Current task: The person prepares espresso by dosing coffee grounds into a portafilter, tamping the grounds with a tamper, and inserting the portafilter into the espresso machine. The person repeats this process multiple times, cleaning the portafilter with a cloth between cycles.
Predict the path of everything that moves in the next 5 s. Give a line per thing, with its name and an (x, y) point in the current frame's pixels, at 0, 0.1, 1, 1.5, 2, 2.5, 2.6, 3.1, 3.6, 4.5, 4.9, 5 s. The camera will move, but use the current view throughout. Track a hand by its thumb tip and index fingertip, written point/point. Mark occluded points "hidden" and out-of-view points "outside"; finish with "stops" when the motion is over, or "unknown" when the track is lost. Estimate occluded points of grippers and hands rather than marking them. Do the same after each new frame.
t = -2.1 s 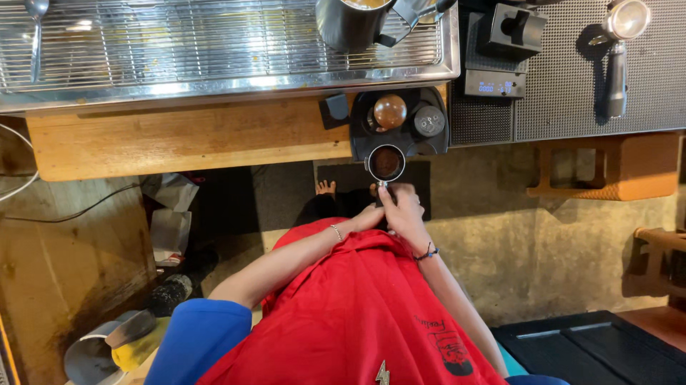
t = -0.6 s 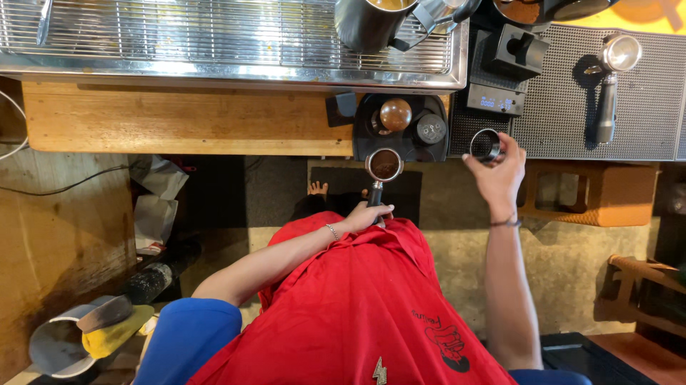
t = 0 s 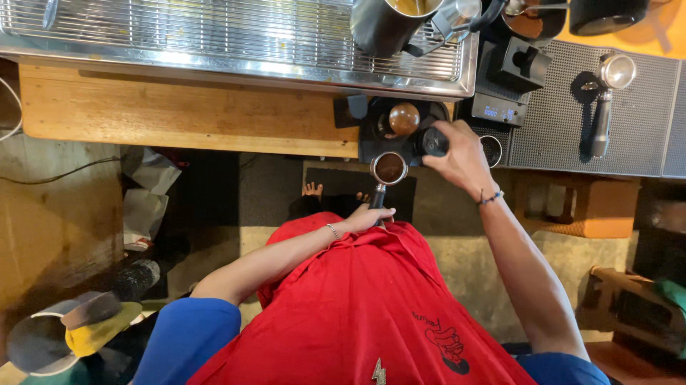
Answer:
round black coffee distributor: (434, 142) (423, 153) (390, 170) (388, 171) (425, 156) (440, 136) stops
wooden-handled tamper: (403, 120) (403, 120) (403, 120) (403, 120) (403, 120) (403, 120) (403, 120) (397, 128) (385, 165) (393, 158) (396, 120) (400, 120)
right hand: (422, 162)/(429, 127) (416, 172)/(416, 133) (392, 140)/(422, 166) (381, 153)/(422, 170) (409, 173)/(421, 132) (361, 200)/(358, 168) (356, 213)/(346, 186) (394, 129)/(405, 127) (381, 182)/(380, 182) (393, 164)/(395, 154) (406, 137)/(394, 104) (423, 160)/(436, 129)

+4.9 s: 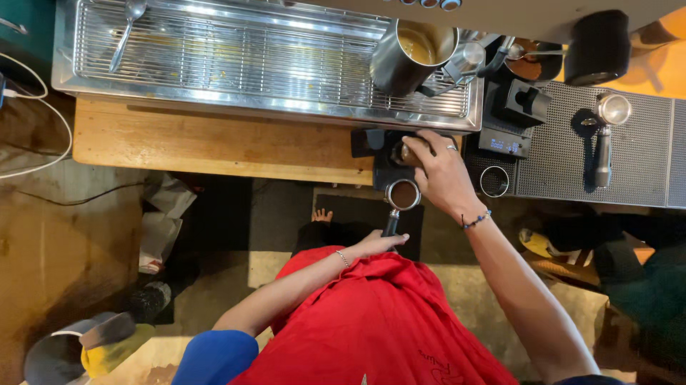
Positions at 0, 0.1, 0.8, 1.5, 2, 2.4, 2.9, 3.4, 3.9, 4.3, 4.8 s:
black-handled portafilter with coffee grounds: (397, 212) (396, 208) (351, 249) (158, 43) (107, 21) (73, 10) (115, 28) (133, 24) (140, 34) (146, 41) (146, 41)
stainless steel pitcher: (412, 56) (412, 56) (412, 56) (412, 56) (412, 56) (412, 56) (412, 56) (412, 56) (412, 56) (412, 56) (409, 76)
left hand: (408, 238)/(402, 241) (407, 242)/(400, 237) (368, 244)/(351, 203) (91, 222)/(138, 220) (102, 182)/(125, 188) (148, 185)/(149, 189) (108, 160)/(130, 168) (45, 66)/(83, 75) outside outside/(91, 1) outside/(102, 2)
right hand: (421, 167)/(410, 138) (436, 188)/(448, 161) (343, 282)/(350, 292) (120, 34)/(149, 37) outside outside/(43, 15) (87, 9)/(115, 11) (105, 14)/(128, 12) (206, 78)/(217, 65) (449, 108)/(487, 79) (436, 83)/(440, 70)

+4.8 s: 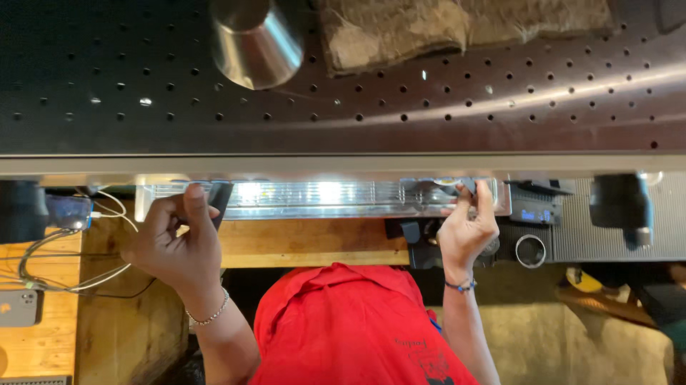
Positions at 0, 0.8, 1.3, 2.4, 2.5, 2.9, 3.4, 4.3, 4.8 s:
metal dosing ring: (530, 251) (530, 251) (530, 251) (530, 251) (530, 251) (534, 249) (592, 259) (650, 193) (552, 173)
stainless steel pitcher: (443, 187) (286, 181) (277, 179) (277, 179) (277, 179) (277, 179) (277, 179) hidden hidden
black-handled portafilter with shiny basket: (642, 191) (642, 191) (642, 191) (642, 191) (642, 191) (642, 191) (635, 191) (612, 209) (579, 180)
left hand: (191, 181)/(202, 205) (217, 268)/(217, 291) (260, 328)/(264, 322) (522, 294)/(526, 285) (521, 284)/(529, 278) (540, 269)/(538, 264) (613, 279)/(595, 253) (671, 215)/(677, 167) (581, 240)/(583, 212)
right hand: (468, 191)/(472, 181) (314, 197)/(317, 182) (287, 201)/(298, 175) (465, 332)/(462, 314) (482, 326)/(486, 312) (579, 283)/(584, 273) (624, 211)/(640, 211) (617, 227)/(618, 210) (596, 194)/(594, 180)

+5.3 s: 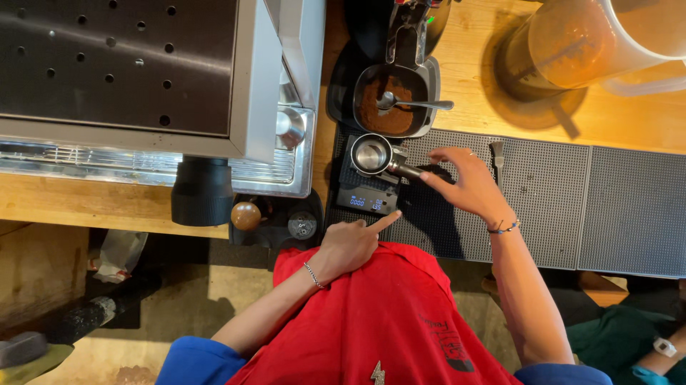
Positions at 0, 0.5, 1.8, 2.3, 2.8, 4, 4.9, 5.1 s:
metal dosing ring: (371, 153) (371, 153) (366, 157) (404, 48) (413, 22) (417, 27) (417, 27) hidden
black-handled portafilter with shiny basket: (394, 166) (394, 166) (392, 170) (409, 80) (407, 62) (415, 76) stops
left hand: (372, 236)/(398, 212) (373, 237)/(397, 213) (374, 238)/(387, 226) (375, 237)/(385, 226) (375, 233)/(384, 222) (354, 259)/(364, 239) (298, 292)/(269, 286) (246, 336)/(236, 302)
right hand: (425, 177)/(428, 155) (428, 172)/(432, 153) (408, 194)/(421, 196) (397, 120)/(403, 133) (405, 77)/(393, 98) (417, 88)/(410, 94) (293, 283)/(295, 269) (214, 311)/(238, 313)

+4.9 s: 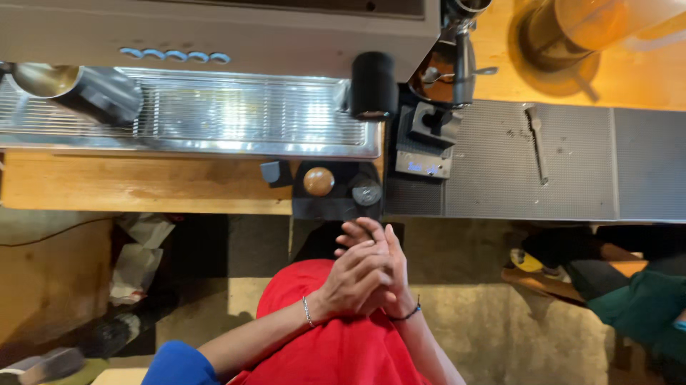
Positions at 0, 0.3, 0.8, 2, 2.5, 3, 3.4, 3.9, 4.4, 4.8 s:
left hand: (387, 244)/(359, 240) (346, 287)/(330, 257) (185, 247)/(195, 238) (140, 179)/(135, 167) (136, 181)/(128, 171) (136, 180)/(126, 171) (144, 180)/(139, 173) (147, 181)/(142, 170) (144, 180)/(140, 168) (142, 178)/(139, 172)
right hand: (382, 236)/(377, 226) (310, 267)/(338, 263) (212, 273)/(202, 268) (187, 186)/(199, 173) (189, 185)/(207, 175) (190, 184)/(203, 175) (189, 183)/(194, 169) (192, 183)/(201, 168) (192, 182)/(203, 174) (183, 181)/(193, 175)

